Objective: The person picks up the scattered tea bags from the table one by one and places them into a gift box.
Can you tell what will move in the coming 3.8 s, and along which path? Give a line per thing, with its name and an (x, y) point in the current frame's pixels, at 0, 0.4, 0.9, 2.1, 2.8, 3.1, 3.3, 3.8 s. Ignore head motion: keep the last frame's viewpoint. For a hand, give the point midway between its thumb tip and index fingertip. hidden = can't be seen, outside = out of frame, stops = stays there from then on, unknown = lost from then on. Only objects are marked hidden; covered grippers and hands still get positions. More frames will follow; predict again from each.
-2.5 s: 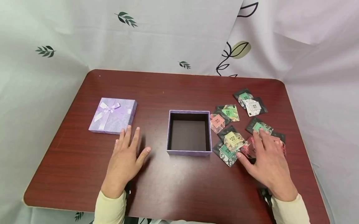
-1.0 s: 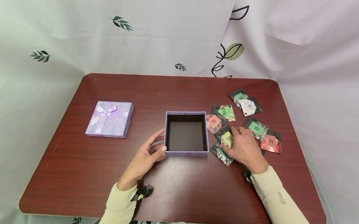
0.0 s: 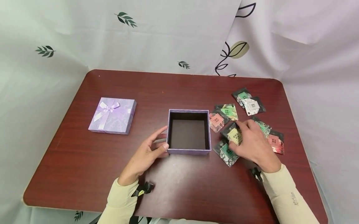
yellow tea bag: (233, 134) (214, 130) (183, 131) (178, 135) (181, 135) stops
right hand: (234, 133) (212, 126) (179, 131) (174, 133) (216, 138) (223, 146) (224, 150) (224, 152)

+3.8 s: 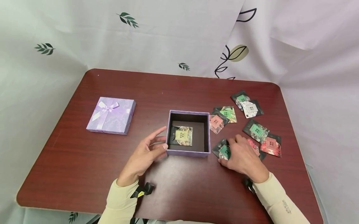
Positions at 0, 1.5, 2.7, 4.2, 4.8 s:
teal green tea bag: (223, 151) (208, 126) (175, 136) (180, 137) (180, 137)
right hand: (223, 153) (208, 126) (175, 138) (213, 125) (218, 121)

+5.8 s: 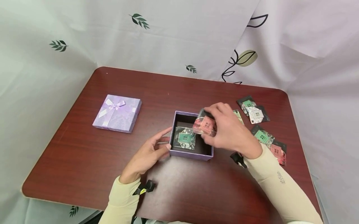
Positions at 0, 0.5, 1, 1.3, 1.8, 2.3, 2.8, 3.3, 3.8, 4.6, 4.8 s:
pink tea bag: (205, 124) (181, 133) (178, 139) (179, 140) (180, 139) (185, 138) stops
light green tea bag: (238, 116) (238, 116) (238, 116) (238, 116) (238, 116) (238, 116) (238, 116) (231, 117) stops
right hand: (202, 123) (179, 133) (178, 139) (179, 141) (177, 136) (201, 115) (227, 111) (229, 125) (228, 125) (228, 119) (227, 120)

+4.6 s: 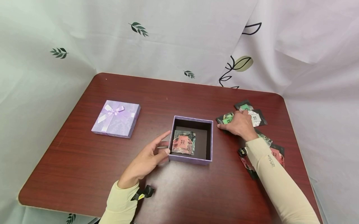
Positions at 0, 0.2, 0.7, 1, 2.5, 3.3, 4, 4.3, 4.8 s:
light green tea bag: (226, 119) (225, 119) (224, 119) (223, 115) (179, 139) (178, 139) (184, 141) stops
right hand: (226, 123) (226, 123) (224, 123) (223, 118) (179, 144) (176, 143) (190, 130) (206, 125) (233, 116)

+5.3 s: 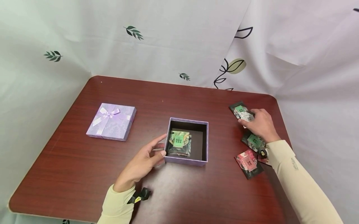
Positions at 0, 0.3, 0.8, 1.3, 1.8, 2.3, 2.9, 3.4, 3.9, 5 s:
white tea bag: (247, 118) (247, 118) (247, 117) (240, 114) (227, 117) (203, 125) (178, 138) (174, 142) (174, 143) (179, 144)
right hand: (245, 116) (249, 118) (248, 117) (241, 113) (227, 117) (202, 126) (178, 140) (173, 144) (173, 146) (211, 107)

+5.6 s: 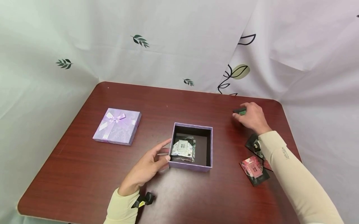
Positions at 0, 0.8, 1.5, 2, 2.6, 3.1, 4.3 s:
green and black tea bag: (241, 112) (242, 114) (238, 112) (225, 110) (200, 127) (187, 140) (178, 146)
right hand: (236, 110) (243, 114) (239, 110) (225, 109) (199, 126) (185, 140) (177, 149)

